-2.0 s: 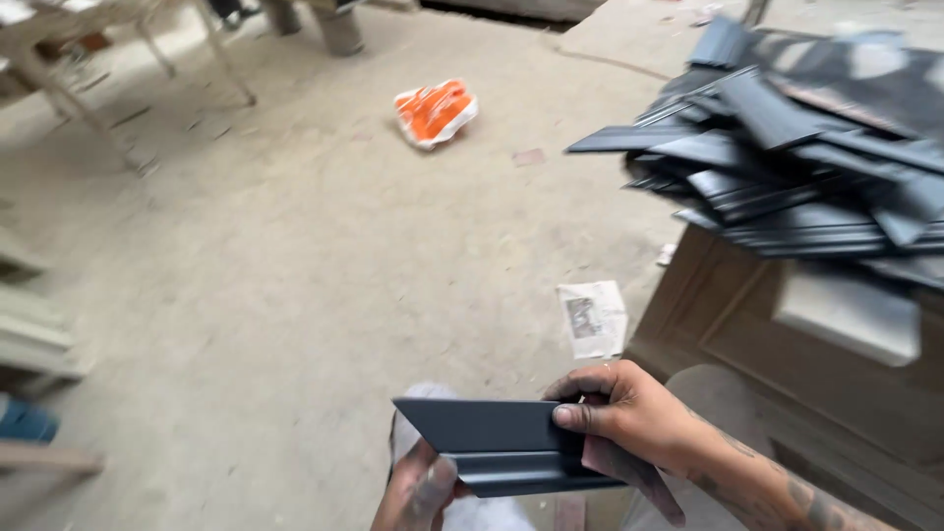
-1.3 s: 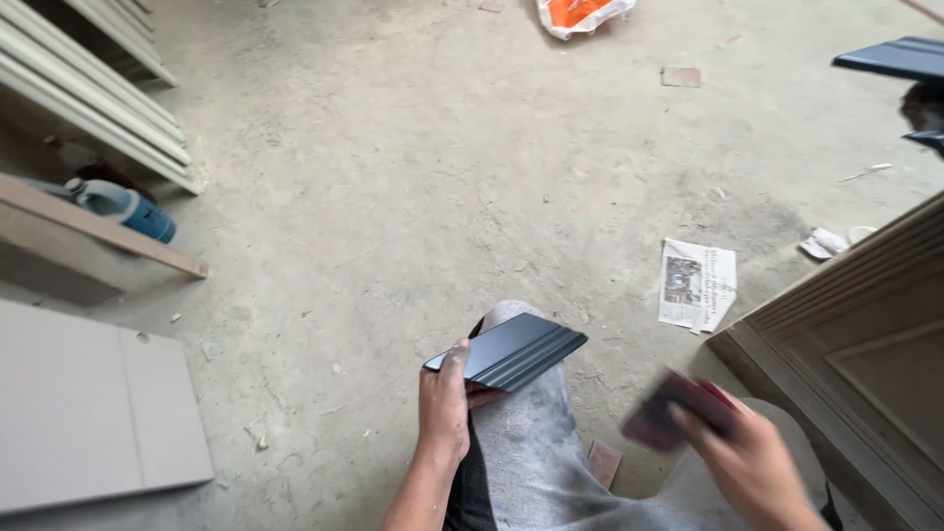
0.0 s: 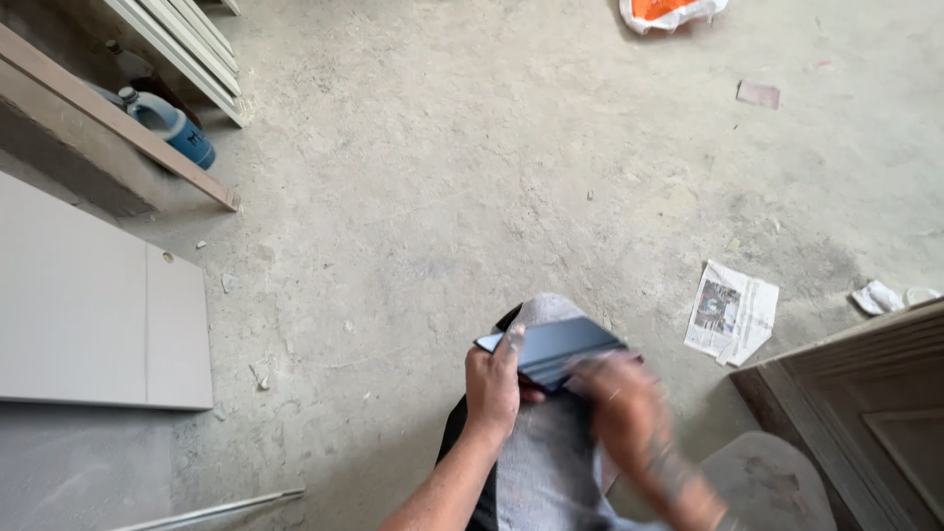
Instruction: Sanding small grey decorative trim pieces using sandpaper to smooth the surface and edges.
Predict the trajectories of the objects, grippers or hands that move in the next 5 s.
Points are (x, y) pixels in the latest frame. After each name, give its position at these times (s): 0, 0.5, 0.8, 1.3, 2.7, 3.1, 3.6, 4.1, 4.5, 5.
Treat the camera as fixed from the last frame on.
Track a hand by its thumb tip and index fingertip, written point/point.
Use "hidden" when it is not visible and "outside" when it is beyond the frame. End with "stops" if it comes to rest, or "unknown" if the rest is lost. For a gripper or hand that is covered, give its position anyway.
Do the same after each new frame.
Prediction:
folded maroon sandpaper: (605, 364) (582, 373) (630, 355) (639, 344) (624, 348) (605, 366) (639, 340) (629, 339) (579, 377) (581, 381)
left hand: (521, 325)/(526, 364) (514, 329)/(515, 371) (514, 327)/(528, 362) (512, 330)/(532, 355) (515, 334)/(537, 365) (514, 322)/(529, 352) (523, 328)/(529, 333) (526, 330)/(532, 337) (534, 334)/(546, 349) (534, 336)/(539, 357)
right hand: (597, 376)/(569, 364) (582, 379)/(557, 374) (622, 354)/(610, 348) (618, 360)/(603, 344) (623, 361)/(614, 337) (605, 375)/(583, 358) (636, 331)/(627, 328) (621, 339)/(613, 330) (552, 368)/(565, 350) (556, 370)/(569, 353)

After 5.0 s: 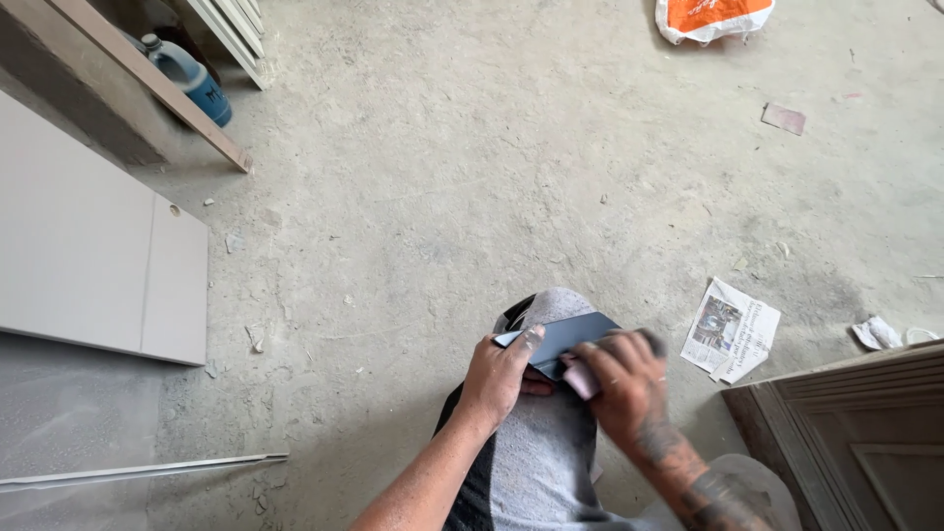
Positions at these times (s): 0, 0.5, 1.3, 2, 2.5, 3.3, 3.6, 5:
grey trim piece with pointed mitred ends: (568, 339) (576, 336) (557, 336) (556, 337) (547, 340) (557, 344) (552, 338) (554, 335)
folded maroon sandpaper: (583, 376) (545, 389) (622, 354) (597, 349) (572, 346) (611, 341) (615, 367) (643, 361)
left hand: (541, 327)/(544, 349) (535, 326)/(537, 351) (528, 316)/(538, 333) (535, 317)/(535, 345) (544, 321)/(548, 345) (532, 320)/(531, 341) (509, 314)/(521, 320) (509, 310)/(520, 323)
right hand: (559, 363)/(574, 348) (537, 368)/(548, 350) (617, 346)/(612, 334) (595, 339)/(588, 336) (562, 353)/(551, 343) (602, 337)/(600, 331) (602, 368)/(592, 354) (642, 366)/(617, 344)

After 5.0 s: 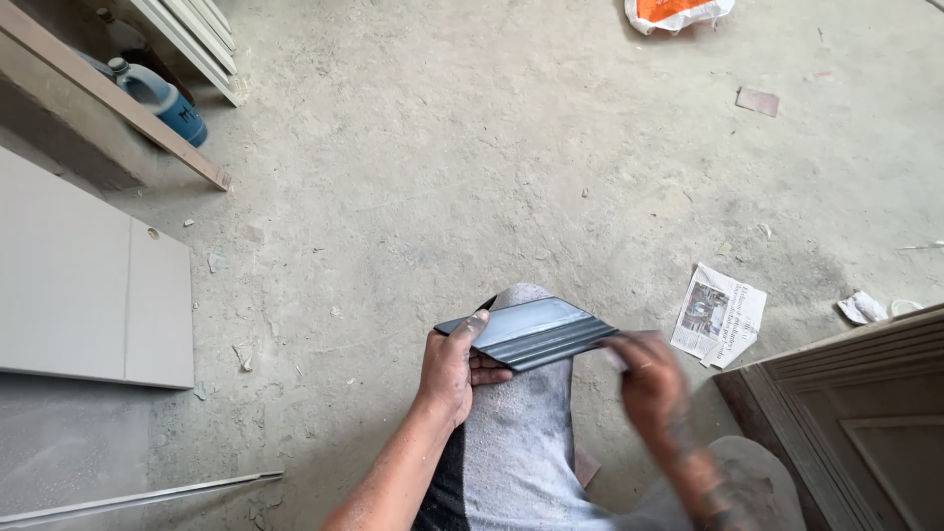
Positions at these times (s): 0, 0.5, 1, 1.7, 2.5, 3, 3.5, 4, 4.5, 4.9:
grey trim piece with pointed mitred ends: (531, 332) (535, 331) (533, 329) (538, 331) (544, 338) (564, 337) (554, 360) (565, 345) (558, 350) (563, 343)
folded maroon sandpaper: (622, 351) (615, 356) (599, 356) (583, 362) (626, 341) (564, 347) (607, 329) (575, 342) (615, 335) (622, 324)
left hand: (483, 310)/(497, 322) (486, 310)/(501, 321) (485, 311)/(499, 322) (490, 311)/(501, 322) (502, 313)/(513, 326) (516, 326)/(532, 354) (555, 388)/(551, 379) (551, 374)/(552, 373) (554, 363)/(559, 356) (555, 362)/(559, 361)
right hand: (621, 356)/(595, 336) (608, 358)/(591, 339) (585, 359)/(578, 343) (582, 361)/(564, 347) (623, 359)/(611, 328) (559, 376)/(550, 341) (603, 351)/(586, 320) (572, 369)/(560, 334) (605, 352)/(591, 330) (617, 343)/(608, 320)

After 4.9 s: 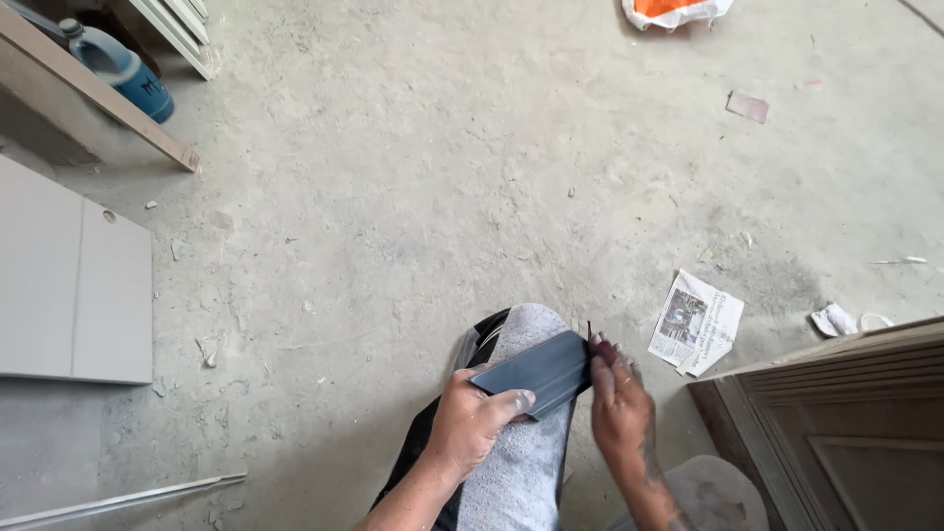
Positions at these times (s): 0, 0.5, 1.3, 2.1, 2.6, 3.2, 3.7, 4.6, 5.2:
grey trim piece with pointed mitred ends: (540, 373) (540, 374) (514, 398) (536, 370) (524, 378) (518, 379) (530, 364) (519, 372) (533, 369)
folded maroon sandpaper: (602, 350) (613, 382) (542, 456) (594, 381) (600, 340) (589, 344) (555, 418) (630, 382) (558, 420)
left hand: (530, 394)/(535, 392) (507, 358)/(506, 357) (537, 379)/(510, 334) (521, 368)/(506, 387) (516, 359)/(500, 384) (509, 362)/(497, 386) (509, 362)/(496, 385) (502, 354)/(478, 384) (512, 357)/(498, 381)
right hand: (596, 371)/(588, 345) (617, 389)/(604, 398) (492, 497)/(496, 465) (547, 409)/(541, 369) (561, 372)/(547, 344) (550, 369)/(538, 335) (532, 443)/(516, 402) (581, 410)/(581, 380) (535, 455)/(514, 419)

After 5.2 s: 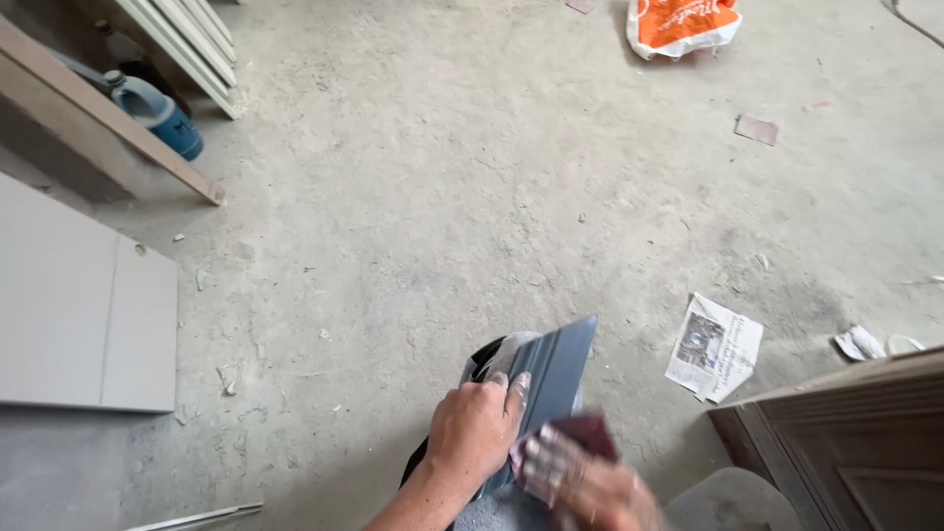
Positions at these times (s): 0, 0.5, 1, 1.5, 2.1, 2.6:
grey trim piece with pointed mitred ends: (546, 392) (545, 381) (539, 400) (537, 407) (544, 372) (544, 400)
folded maroon sandpaper: (571, 444) (582, 421) (600, 375) (592, 347) (578, 412) (594, 346)
right hand: (548, 479)/(526, 443) (554, 467)/(535, 431) (562, 412)/(541, 381) (541, 386)/(533, 357) (539, 427)/(540, 404) (556, 358)/(558, 350)

